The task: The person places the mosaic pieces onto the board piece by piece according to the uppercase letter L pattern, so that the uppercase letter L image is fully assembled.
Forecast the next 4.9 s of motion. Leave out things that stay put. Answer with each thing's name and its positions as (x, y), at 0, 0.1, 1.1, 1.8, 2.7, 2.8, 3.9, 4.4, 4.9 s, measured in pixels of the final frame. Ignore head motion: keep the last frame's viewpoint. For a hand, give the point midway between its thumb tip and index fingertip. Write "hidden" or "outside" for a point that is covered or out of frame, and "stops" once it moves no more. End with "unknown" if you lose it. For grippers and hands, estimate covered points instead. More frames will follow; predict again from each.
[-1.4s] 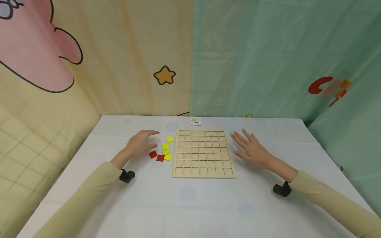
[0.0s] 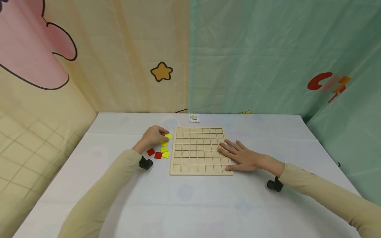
yellow square mosaic tile: (168, 136) (169, 136) (168, 136) (175, 133) (189, 133) (190, 133) (194, 135) stops
left hand: (167, 137) (166, 137) (166, 137) (174, 134) (187, 134) (188, 134) (192, 135) (188, 133) (168, 137)

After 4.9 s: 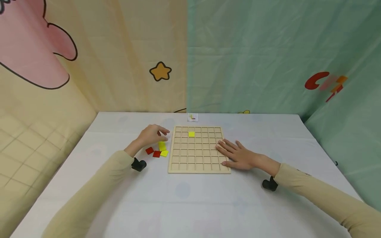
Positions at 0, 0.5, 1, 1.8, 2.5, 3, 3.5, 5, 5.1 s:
yellow square mosaic tile: (162, 143) (162, 143) (162, 142) (165, 136) (184, 137) (190, 139) stops
left hand: (167, 136) (158, 143) (159, 143) (163, 137) (182, 138) (188, 139) (190, 139) (162, 147) (162, 148)

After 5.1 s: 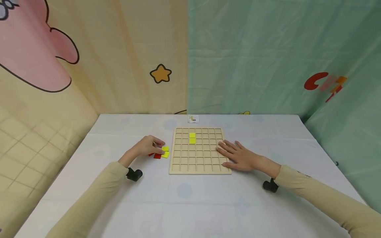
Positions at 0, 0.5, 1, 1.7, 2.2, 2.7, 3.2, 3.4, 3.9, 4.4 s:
yellow square mosaic tile: (166, 149) (165, 149) (168, 145) (188, 143) (192, 146) stops
yellow square mosaic tile: (166, 155) (166, 155) (166, 155) (166, 155) (166, 155) (166, 155) (166, 155) (166, 155) (165, 154) (174, 148)
left hand: (163, 149) (162, 150) (166, 146) (186, 144) (190, 147) (191, 147) (173, 148) (166, 153) (163, 156) (172, 151)

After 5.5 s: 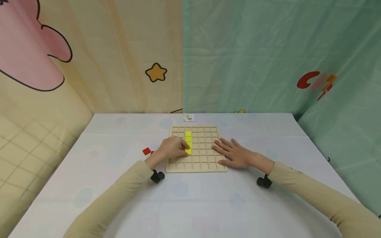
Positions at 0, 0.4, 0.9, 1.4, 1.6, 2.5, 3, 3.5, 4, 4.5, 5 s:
red square mosaic tile: (146, 151) (146, 151) (146, 151) (146, 151) (146, 151) (147, 150) (152, 145) (169, 141) (183, 146) (191, 148) (195, 151)
left hand: (188, 152) (188, 152) (175, 148) (144, 143) (142, 149) (145, 151) (151, 147) (169, 143) (183, 147) (191, 150) (195, 152)

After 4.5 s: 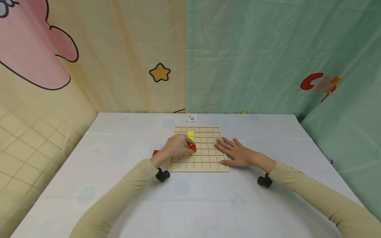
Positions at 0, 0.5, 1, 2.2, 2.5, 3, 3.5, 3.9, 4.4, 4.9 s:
red square mosaic tile: (155, 153) (155, 153) (155, 153) (155, 153) (155, 153) (157, 154) (157, 153) (156, 153) (162, 147) (179, 147)
left hand: (193, 149) (197, 151) (198, 152) (168, 145) (156, 148) (154, 153) (155, 154) (154, 155) (160, 150) (179, 148)

